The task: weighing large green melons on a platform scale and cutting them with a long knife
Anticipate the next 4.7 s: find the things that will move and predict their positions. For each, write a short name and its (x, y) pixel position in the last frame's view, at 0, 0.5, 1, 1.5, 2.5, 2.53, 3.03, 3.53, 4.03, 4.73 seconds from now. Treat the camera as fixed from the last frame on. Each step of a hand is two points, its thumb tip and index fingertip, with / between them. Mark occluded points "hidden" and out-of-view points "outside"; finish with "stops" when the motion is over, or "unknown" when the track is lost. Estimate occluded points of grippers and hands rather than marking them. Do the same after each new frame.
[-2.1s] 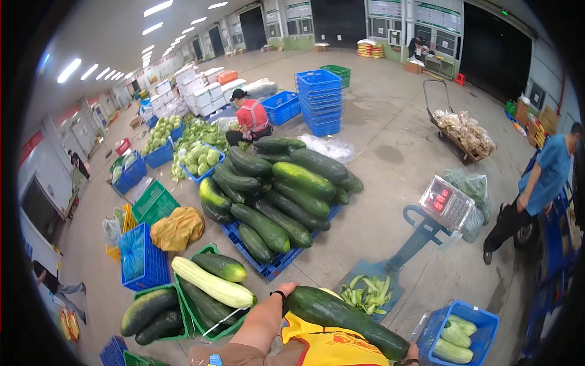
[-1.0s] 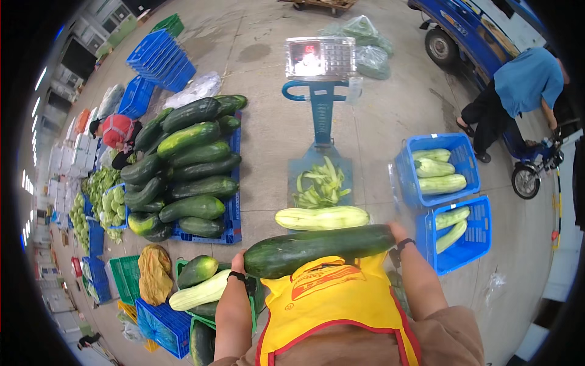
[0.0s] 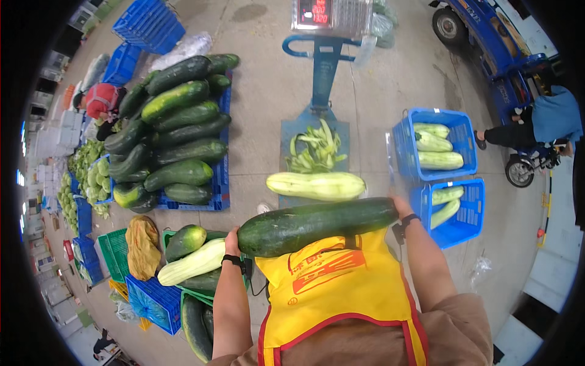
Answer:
long dark green melon: (316, 225) (304, 258) (329, 287) (325, 250) (330, 238) (330, 238) (330, 234) (327, 234) stops
long knife with wooden handle: (390, 156) (390, 156) (390, 156) (390, 156) (389, 159) (389, 159) (396, 213) (356, 239) (334, 236) (334, 235)
left hand: (238, 223)/(244, 226) (231, 236)/(236, 240) (270, 278)/(273, 280) (277, 249)/(281, 251) (327, 249)/(327, 232) (327, 248)/(327, 232) (327, 247)/(327, 230) (320, 250)/(319, 232) (311, 251)/(305, 236) (310, 269)/(310, 266)
right hand: (390, 195)/(386, 201) (379, 246)/(375, 249) (388, 266)/(386, 268) (373, 231)/(371, 234) (387, 196)/(392, 194) (385, 197)/(389, 195) (366, 253)/(367, 252) (344, 281)/(344, 281) (337, 278)/(339, 278) (336, 278)/(338, 277)

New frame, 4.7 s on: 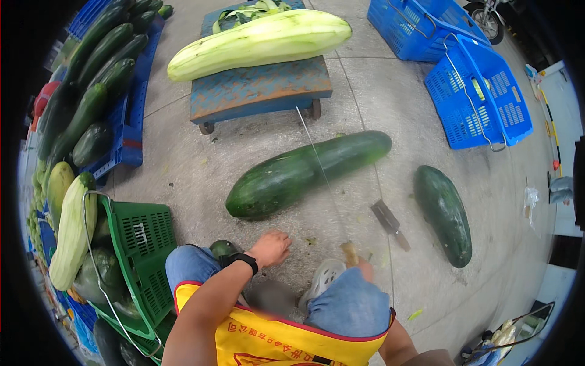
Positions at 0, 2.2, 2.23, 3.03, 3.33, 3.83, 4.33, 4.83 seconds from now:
left hand: (286, 252)/(285, 246) (337, 192)/(327, 201) (336, 191)/(328, 200) (324, 177)/(318, 186) (304, 137)/(295, 148) (304, 130)/(297, 139) stops

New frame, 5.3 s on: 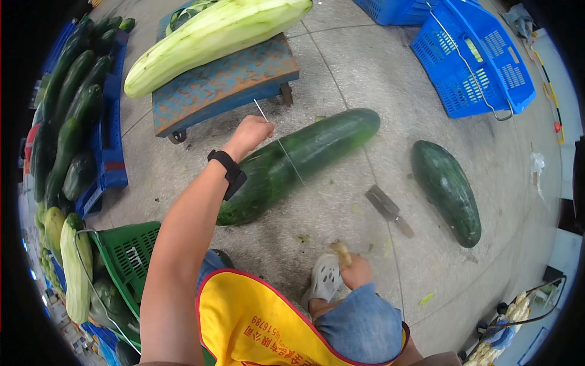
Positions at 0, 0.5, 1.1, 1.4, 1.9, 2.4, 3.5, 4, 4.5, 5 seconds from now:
long dark green melon: (292, 160) (292, 160) (292, 160) (292, 160) (292, 160) (292, 160) (301, 154) (288, 145) hidden hidden
thick dark green melon half: hidden hidden hidden hidden hidden hidden hidden hidden (252, 166) (257, 182)
long knife with wooden handle: (301, 178) (300, 179) (300, 178) (301, 178) (302, 178) (302, 180) (299, 189) (303, 180) (319, 201) (406, 178)
left hand: (272, 126)/(266, 137) (272, 125)/(264, 135) (272, 124)/(266, 133) (272, 125)/(266, 132) (270, 127)/(265, 133) (272, 127)/(270, 133) (281, 176)/(259, 142) (251, 190)/(238, 142) (242, 185)/(239, 140) (262, 211)/(251, 170)
right hand: (341, 262)/(346, 261) (341, 263)/(346, 263) (341, 263)/(345, 263) (341, 263)/(345, 262) (342, 259)/(345, 260) (342, 255)/(346, 257) (335, 249)/(340, 250) (335, 245)/(338, 246) (353, 254)/(354, 255) (406, 255)/(410, 258)

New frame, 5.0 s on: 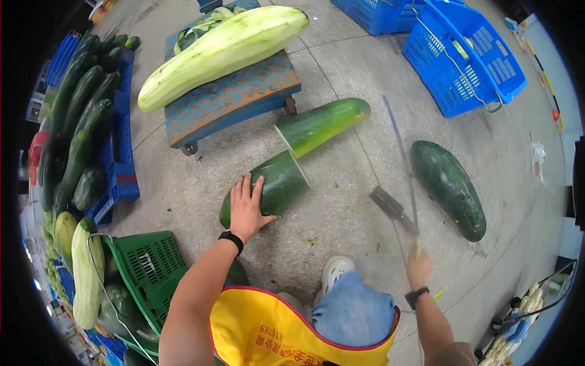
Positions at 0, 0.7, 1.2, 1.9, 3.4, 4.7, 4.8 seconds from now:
thick dark green melon half: (266, 188) (275, 197) (251, 222) (173, 49) (191, 24) stops
long knife with wooden handle: (407, 178) (401, 135) stops
left hand: (272, 216)/(260, 177) (268, 186)/(257, 181) (215, 213)/(225, 213) (85, 49)/(103, 51) (153, 42)/(158, 45) (93, 122)/(96, 129) (94, 119)/(96, 126)
right hand: (412, 252)/(416, 255) (297, 193)/(283, 199) (239, 212)/(261, 200) outside/(202, 40) (194, 66)/(179, 79) (146, 115)/(145, 124) (155, 132)/(161, 137)

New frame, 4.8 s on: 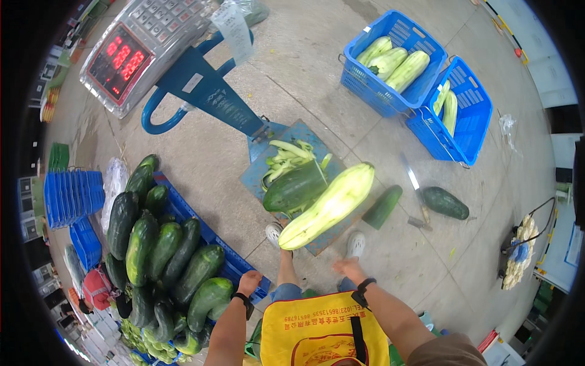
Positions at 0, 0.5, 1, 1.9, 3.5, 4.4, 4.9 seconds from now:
thick dark green melon half: (295, 188) (295, 188) (300, 185) (373, 253) (357, 246) stops
tapered yellow-green melon half: (383, 206) (383, 206) (383, 206) (383, 206) (316, 174) (300, 180) (300, 180)
left hand: (261, 275)/(262, 276) (258, 257)/(258, 257) (284, 171)/(282, 170) (376, 250)/(368, 238) (309, 203)/(292, 176) (278, 232)/(265, 228) (284, 271)/(277, 269)
right hand: (340, 264)/(336, 262) (339, 255)/(338, 249) (297, 189)/(308, 191) (385, 261)/(377, 258) (311, 182)/(312, 179) (374, 222)/(375, 219) (383, 229)/(382, 226)

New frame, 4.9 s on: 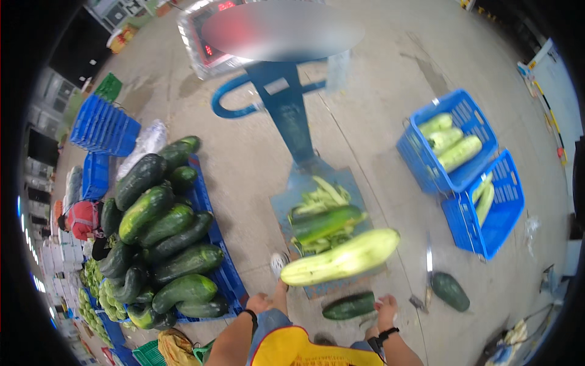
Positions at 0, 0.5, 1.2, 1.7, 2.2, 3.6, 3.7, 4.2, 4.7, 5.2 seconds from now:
tapered yellow-green melon half: (327, 224) (327, 224) (331, 218) (327, 228) (387, 289) (402, 351) (396, 356) (394, 361) (375, 359) (244, 325)
left hand: (271, 301)/(266, 296) (276, 284)/(270, 277) (323, 233)/(323, 206) (327, 234)/(324, 218) (385, 300)/(383, 282) (415, 355)/(403, 346) (405, 359)/(395, 353) (369, 364)/(374, 359) outside/(355, 358) (240, 334)/(248, 326)
right hand: (385, 298)/(385, 295) (369, 318)/(365, 319) (361, 348)/(354, 350) (358, 345)/(353, 345) (369, 340)/(362, 340) (413, 350)/(403, 343) (407, 356)/(397, 350) (413, 349)/(397, 352) (383, 356)/(376, 350) (305, 332)/(311, 319)

